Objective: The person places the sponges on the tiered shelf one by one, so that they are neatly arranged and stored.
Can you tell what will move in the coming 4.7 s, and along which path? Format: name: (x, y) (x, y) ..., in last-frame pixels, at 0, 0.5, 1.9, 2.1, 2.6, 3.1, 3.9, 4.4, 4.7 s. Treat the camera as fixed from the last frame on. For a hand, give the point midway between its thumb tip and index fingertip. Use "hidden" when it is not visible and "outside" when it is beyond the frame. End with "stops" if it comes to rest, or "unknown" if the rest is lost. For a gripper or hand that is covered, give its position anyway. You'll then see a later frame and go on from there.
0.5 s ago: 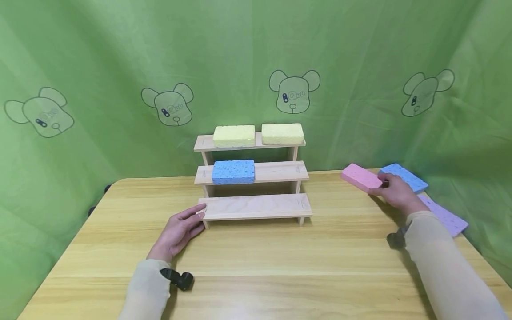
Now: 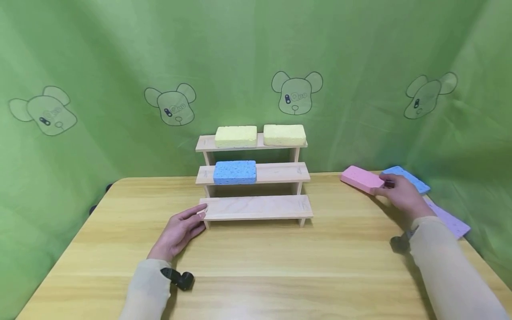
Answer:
pink sponge: (362, 180) (357, 179) (349, 169) (346, 168) (335, 168) (323, 168) (299, 169) (292, 170) (286, 169)
right hand: (384, 181) (381, 180) (378, 171) (375, 170) (365, 169) (351, 168) (327, 168) (319, 168) (314, 167)

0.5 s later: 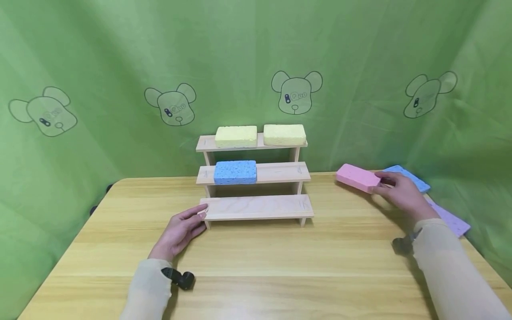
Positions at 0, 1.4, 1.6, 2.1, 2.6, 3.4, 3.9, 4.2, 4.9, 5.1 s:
pink sponge: (358, 178) (350, 168) (347, 167) (336, 167) (323, 168) (300, 168) (292, 169) (286, 168) stops
right hand: (381, 179) (378, 170) (376, 169) (365, 168) (351, 168) (327, 167) (320, 167) (315, 167) stops

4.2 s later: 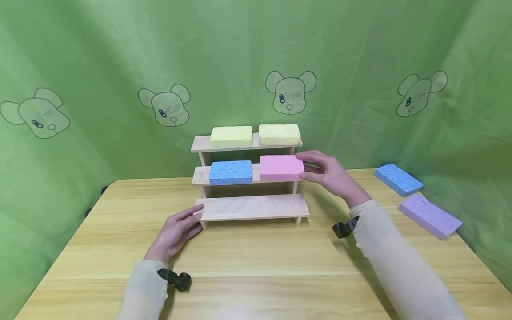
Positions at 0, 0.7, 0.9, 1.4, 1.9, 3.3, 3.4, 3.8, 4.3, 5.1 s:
right hand: (309, 166) (307, 165) (307, 165) (315, 165) (335, 169) (414, 197) (420, 199) (439, 206) (450, 216) (449, 222)

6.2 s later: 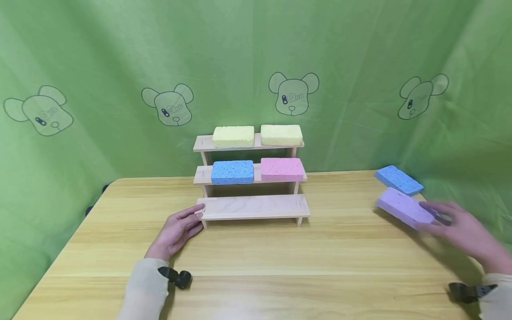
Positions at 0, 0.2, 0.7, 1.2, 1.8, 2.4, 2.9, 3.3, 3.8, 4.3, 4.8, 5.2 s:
purple sponge: (406, 209) (399, 205) (383, 203) (371, 201) (356, 202) (338, 203) (319, 206) (303, 209) (286, 208) (268, 209) (252, 209) (242, 207)
right hand: (429, 212) (423, 210) (408, 206) (395, 204) (382, 205) (363, 204) (344, 206) (328, 207) (313, 207) (293, 208) (278, 207) (268, 206)

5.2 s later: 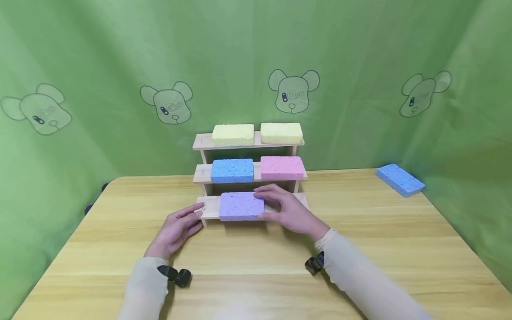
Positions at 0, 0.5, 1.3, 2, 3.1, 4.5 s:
right hand: (267, 205) (261, 202) (283, 202) (312, 198) (364, 190) (416, 181)

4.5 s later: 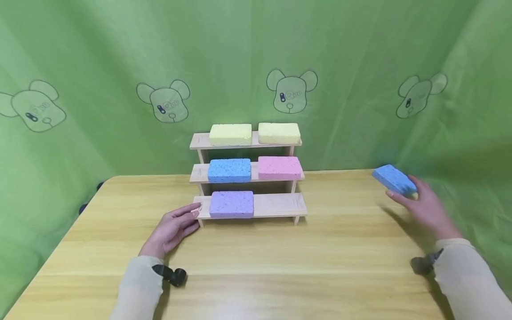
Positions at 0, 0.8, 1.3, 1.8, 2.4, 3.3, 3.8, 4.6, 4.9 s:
blue sponge: (395, 180) (396, 179) (394, 179) (396, 182) (395, 183) (386, 186) (376, 188) (357, 195) (348, 195)
right hand: (412, 182) (417, 180) (414, 184) (416, 185) (415, 187) (410, 189) (401, 190) (382, 196) (374, 198)

